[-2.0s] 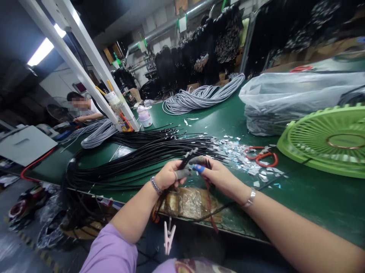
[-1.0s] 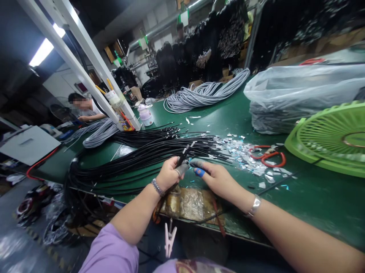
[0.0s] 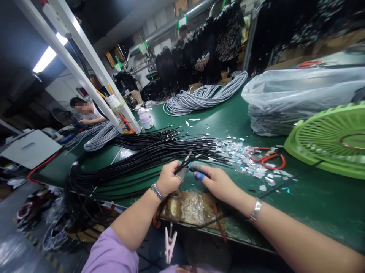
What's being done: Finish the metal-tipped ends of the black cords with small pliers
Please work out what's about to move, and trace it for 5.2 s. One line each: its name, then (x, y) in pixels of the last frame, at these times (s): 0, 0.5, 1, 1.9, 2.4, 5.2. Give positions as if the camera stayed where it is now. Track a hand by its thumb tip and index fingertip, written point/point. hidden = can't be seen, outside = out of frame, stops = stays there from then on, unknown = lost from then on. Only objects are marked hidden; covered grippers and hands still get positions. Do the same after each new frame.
small bunch of black metal-tipped cords: (180, 167) (180, 167) (179, 162) (167, 159) (129, 206) (135, 234)
small dark pliers: (197, 171) (197, 171) (196, 170) (213, 159) (216, 161) (225, 184)
left hand: (189, 170)/(185, 173) (189, 170)/(186, 173) (191, 167)/(186, 172) (175, 160)/(173, 163) (139, 205)/(138, 212) (146, 243)/(143, 243)
right hand: (194, 173)/(186, 173) (195, 173)/(185, 173) (195, 173)/(187, 175) (203, 162)/(204, 161) (208, 169)/(207, 160) (222, 227)/(221, 208)

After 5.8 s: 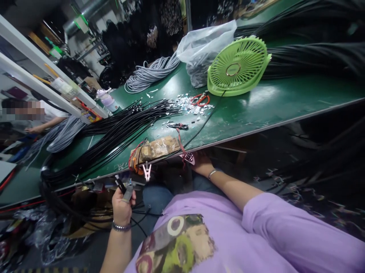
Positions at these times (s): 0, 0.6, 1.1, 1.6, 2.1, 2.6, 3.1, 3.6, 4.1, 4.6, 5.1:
small bunch of black metal-tipped cords: (122, 187) (123, 187) (122, 189) (120, 171) (128, 124) (139, 117) (140, 118) (150, 124) (150, 124) (148, 121) (147, 125)
small dark pliers: (178, 126) (178, 126) (178, 126) (178, 126) (172, 126) (177, 126) (170, 122) (163, 119) (162, 119) (162, 122) (162, 123)
left hand: (132, 186)/(130, 188) (133, 187)/(130, 189) (133, 188)/(132, 192) (128, 168)/(131, 173) (135, 122)/(142, 129) (147, 116)/(148, 122) (146, 117)/(150, 124) (157, 126)/(156, 130) (157, 126)/(156, 130) (156, 121)/(155, 128) (151, 126)/(152, 129)
right hand: (192, 164)/(190, 153) (186, 159)/(187, 150) unknown

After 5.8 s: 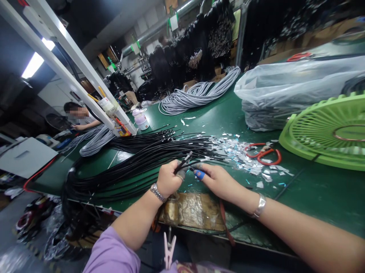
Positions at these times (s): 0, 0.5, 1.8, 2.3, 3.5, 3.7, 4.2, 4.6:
small bunch of black metal-tipped cords: (180, 166) (179, 166) (179, 165) (179, 162) (182, 166) (184, 170) (185, 170) (186, 172)
left hand: (184, 169)/(185, 171) (184, 169)/(184, 172) (190, 168)/(184, 175) (191, 168)/(186, 171) (194, 174)/(188, 178) (195, 178)/(191, 181) (197, 181)/(194, 183) (199, 184)/(194, 183)
right hand: (194, 171)/(185, 172) (195, 171)/(188, 174) (195, 171)/(189, 174) (195, 171)/(192, 178) (189, 178)/(191, 173) (190, 176)/(194, 175) (191, 172)/(196, 175) (192, 177)/(195, 176)

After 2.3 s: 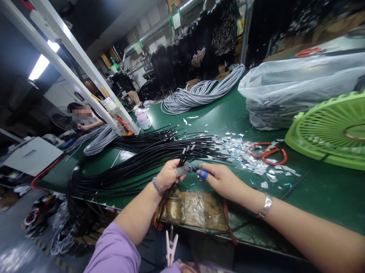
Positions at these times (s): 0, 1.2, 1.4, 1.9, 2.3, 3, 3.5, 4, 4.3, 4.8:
small bunch of black metal-tipped cords: (181, 162) (184, 165) (186, 169) (187, 170) (188, 171) (182, 162) (185, 165) stops
left hand: (193, 167)/(188, 171) (196, 173)/(190, 177) (198, 177)/(194, 180) (200, 181)/(196, 182) (202, 183)/(196, 182) (193, 169)/(188, 171) (197, 174)/(191, 175) stops
right hand: (197, 171)/(195, 177) (192, 177)/(193, 172) (192, 175)/(196, 174) (193, 171)/(199, 174) (195, 176)/(198, 175) (195, 171)/(201, 175) (195, 169)/(200, 173) (194, 166)/(199, 174) (191, 175)/(198, 179) (195, 173)/(199, 177)

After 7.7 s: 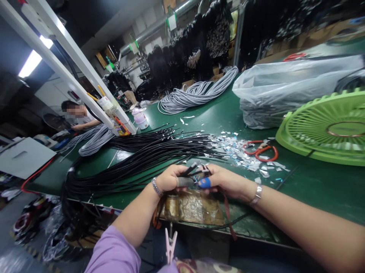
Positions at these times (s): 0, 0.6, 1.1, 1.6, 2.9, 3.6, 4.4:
small bunch of black metal-tipped cords: (186, 171) (181, 163) (185, 166) (181, 165) (179, 164) (183, 166) (182, 165)
small dark pliers: (204, 174) (210, 162) (203, 168) (205, 165) (199, 170) (203, 168) (202, 176)
left hand: (198, 181)/(192, 182) (193, 170)/(185, 172) (198, 175)/(191, 174) (195, 172)/(188, 173) (194, 169)/(186, 171) (196, 174)/(191, 175) (196, 171)/(189, 172)
right hand: (200, 182)/(201, 183) (205, 166)/(213, 170) (192, 167)/(199, 172) (192, 166)/(199, 174) (192, 172)/(192, 172) (191, 169)/(195, 173) (203, 175)/(197, 176)

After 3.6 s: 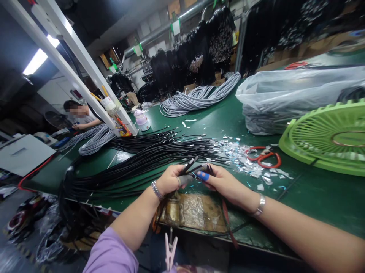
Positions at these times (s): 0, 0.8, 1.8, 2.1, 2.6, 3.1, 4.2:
small dark pliers: (205, 172) (204, 180) (204, 173) (204, 172) (204, 172) (211, 167) (205, 182)
right hand: (193, 173)/(197, 176) (205, 179)/(199, 180) (194, 174)/(194, 174) (195, 174)/(193, 174) (195, 174)/(194, 175) (197, 170)/(196, 166) (212, 179)/(195, 178)

